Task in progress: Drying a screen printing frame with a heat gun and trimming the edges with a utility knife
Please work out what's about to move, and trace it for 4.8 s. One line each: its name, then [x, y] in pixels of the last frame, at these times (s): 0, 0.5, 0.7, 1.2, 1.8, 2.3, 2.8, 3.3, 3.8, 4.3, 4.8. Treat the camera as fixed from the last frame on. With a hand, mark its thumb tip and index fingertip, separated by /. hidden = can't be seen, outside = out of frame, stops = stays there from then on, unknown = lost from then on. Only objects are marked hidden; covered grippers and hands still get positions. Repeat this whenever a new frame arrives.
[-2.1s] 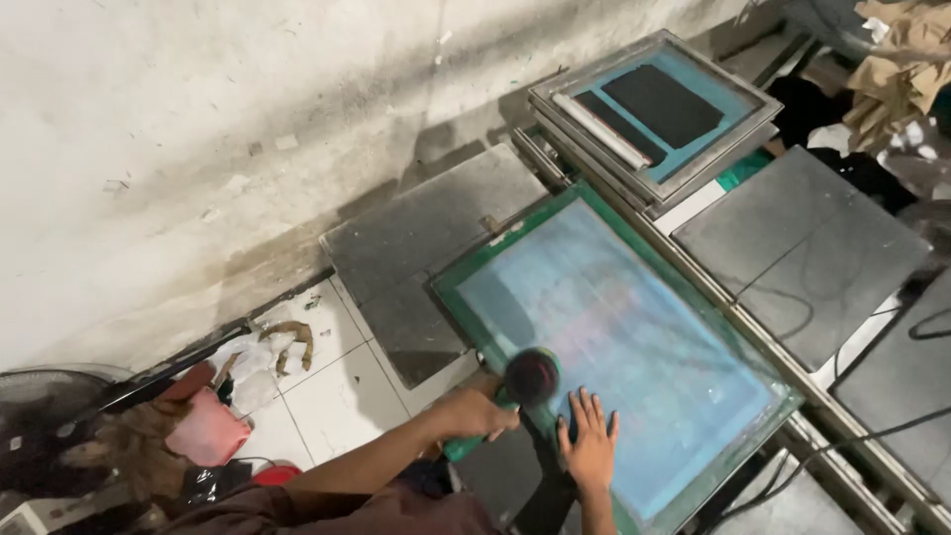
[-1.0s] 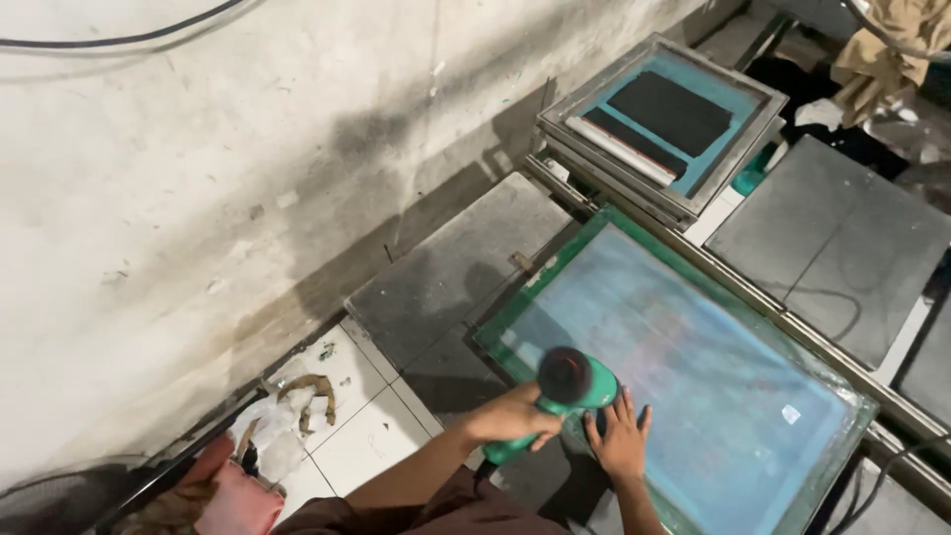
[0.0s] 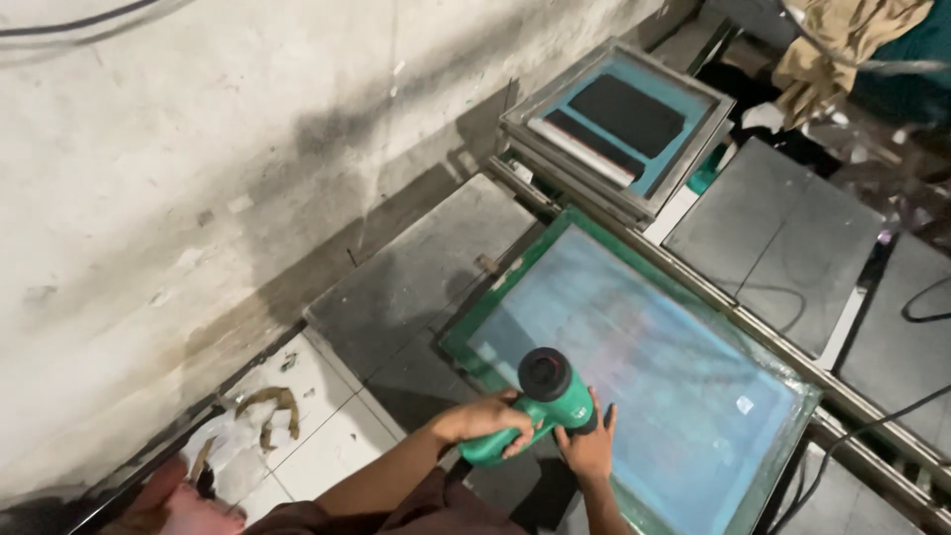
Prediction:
green heat gun: [551, 394] [578, 406] [580, 404] [529, 358] [544, 368] [557, 392] [550, 378] [527, 379] [574, 396] [608, 395] [749, 518]
left hand: [535, 433]/[520, 443] [569, 437]/[545, 450] [568, 439]/[559, 442] [532, 394]/[530, 399] [539, 402]/[532, 407] [546, 426]/[533, 427] [543, 417]/[538, 420] [517, 420]/[515, 416] [554, 447]/[540, 452] [607, 439]/[612, 409] [647, 457]/[649, 457]
right hand: [555, 425]/[568, 395] [556, 422]/[573, 419] [558, 421]/[574, 420] [557, 415]/[570, 387] [560, 418]/[574, 395] [556, 420]/[570, 395] [551, 412]/[564, 390] [626, 434]/[668, 430] [599, 442]/[643, 432] [573, 469]/[584, 433] outside/[671, 509]

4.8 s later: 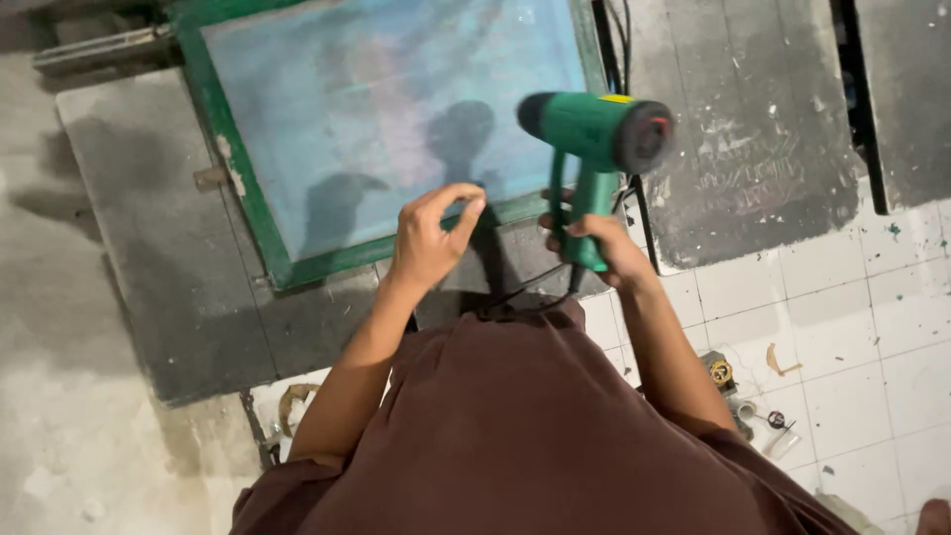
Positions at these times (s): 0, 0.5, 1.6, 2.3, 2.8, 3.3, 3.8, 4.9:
green heat gun: [594, 140] [566, 188] [591, 191] [493, 238] [528, 227] [531, 235] [521, 237] [506, 239]
left hand: [484, 203]/[488, 198] [435, 241]/[417, 206] [479, 242]/[473, 204] [420, 285]/[400, 253] [467, 245]/[461, 229] [458, 269]/[459, 262] [443, 272]/[445, 279] [455, 279]/[456, 282]
right hand: [559, 226]/[547, 197] [543, 270]/[539, 256] [569, 281]/[564, 258] [523, 332]/[512, 303] [537, 316]/[537, 286] [548, 322]/[546, 296] [541, 319]/[537, 298] [551, 299]/[543, 292]

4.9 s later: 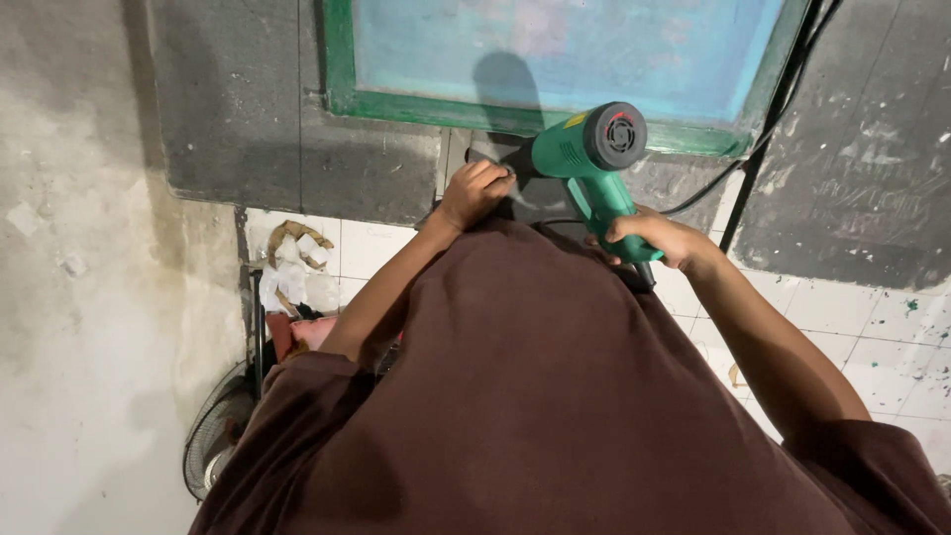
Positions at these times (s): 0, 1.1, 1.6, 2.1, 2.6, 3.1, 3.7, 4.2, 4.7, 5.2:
green heat gun: [590, 155] [601, 150] [597, 142] [577, 157] [565, 161] [570, 150] [590, 124] [629, 106] [598, 83] [655, 75]
left hand: [511, 177]/[509, 180] [503, 194]/[505, 189] [502, 192]/[507, 191] [500, 192]/[500, 190] [500, 193]/[502, 188] [502, 197]/[506, 193] [508, 206]/[511, 201] [507, 193]/[506, 192] [464, 91]/[453, 103] [500, 63]/[469, 3]
right hand: [608, 240]/[600, 228] [598, 248]/[593, 234] [593, 243]/[588, 231] [584, 242]/[582, 235] [585, 244]/[580, 234] [584, 243]/[583, 226] [591, 235]/[588, 220] [607, 212]/[614, 184] [603, 189]/[648, 105] [618, 177]/[635, 138]

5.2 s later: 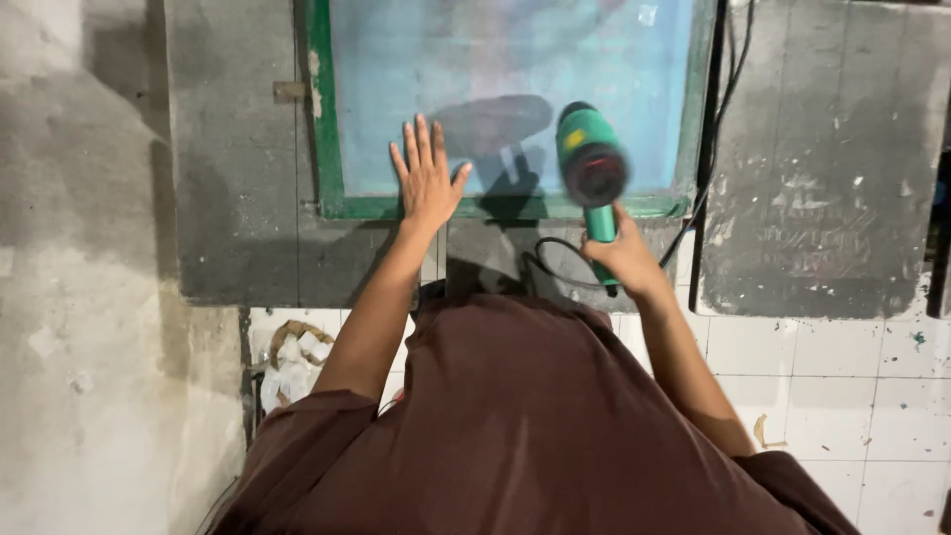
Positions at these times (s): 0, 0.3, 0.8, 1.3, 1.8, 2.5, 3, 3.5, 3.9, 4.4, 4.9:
green heat gun: [591, 163] [586, 161] [586, 145] [584, 149] [557, 142] [549, 127] [558, 123] [604, 127] [700, 156] [811, 181] [939, 208]
left hand: [468, 167]/[437, 127] [508, 230]/[486, 186] [476, 184]/[450, 138] [481, 228]/[472, 191] [483, 219]/[477, 190] [404, 166]/[373, 129] [408, 172]/[377, 135] [477, 248]/[476, 230] [462, 226]/[455, 229] [470, 215]/[480, 224] [470, 234]/[478, 251]
right hand: [577, 246]/[587, 213] [570, 248]/[575, 214] [569, 236]/[580, 203] [569, 234]/[568, 213] [560, 216]/[547, 194] [558, 209]/[544, 186] [566, 204]/[540, 183] [589, 211]/[602, 185] [652, 231]/[661, 210] [832, 209]/[813, 234] [894, 239]/[932, 220]

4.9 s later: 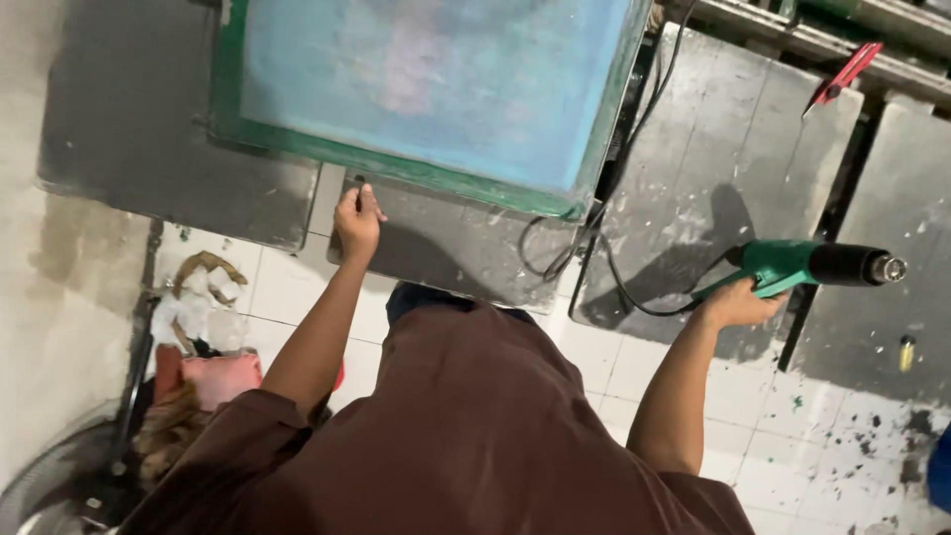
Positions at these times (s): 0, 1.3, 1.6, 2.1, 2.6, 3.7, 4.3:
green heat gun: [791, 265] [763, 252] stops
red utility knife: [844, 76] [844, 76] [857, 64] [861, 68] [867, 57] [489, 118] [463, 168]
left hand: [365, 186]/[373, 207] [362, 176]/[375, 181] [369, 187]/[379, 183] [374, 182]/[383, 187] [370, 185]/[379, 185] [366, 177]/[372, 192] [358, 191]/[360, 200]
right hand: [754, 288]/[789, 277] [769, 134]/[861, 138] [767, 50]/[881, 47] [827, 84]/[838, 86] [829, 58]/[885, 69] [477, 111]/[483, 108] [472, 165]/[488, 153]

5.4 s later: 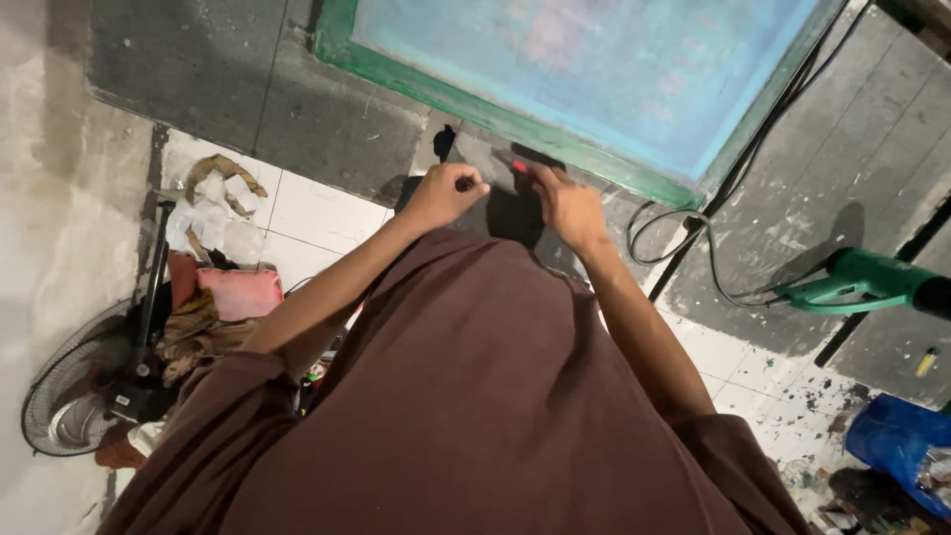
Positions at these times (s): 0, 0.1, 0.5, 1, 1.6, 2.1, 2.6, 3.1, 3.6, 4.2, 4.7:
red utility knife: [526, 171] [531, 177] [548, 141] [540, 151] [521, 154] [533, 150] [536, 146] [535, 152] [489, 150] [494, 152] [564, 178]
left hand: [487, 190]/[481, 193] [486, 195]/[479, 198] [485, 197]/[480, 197] [479, 196]/[474, 199] [468, 194]/[466, 206] [350, 146]/[351, 156] [477, 145]/[443, 137] [469, 136]/[459, 148] [463, 145]/[458, 154] [459, 147]/[455, 154] [405, 139]/[413, 120]
right hand: [532, 186]/[529, 166] [544, 198]/[540, 179] [554, 166]/[557, 143] [546, 174]/[546, 156] [531, 176]/[528, 156] [540, 171]/[539, 151] [541, 166]/[540, 147] [536, 171]/[538, 151] [505, 168]/[499, 147] [510, 172]/[503, 152] [570, 179]/[563, 180]

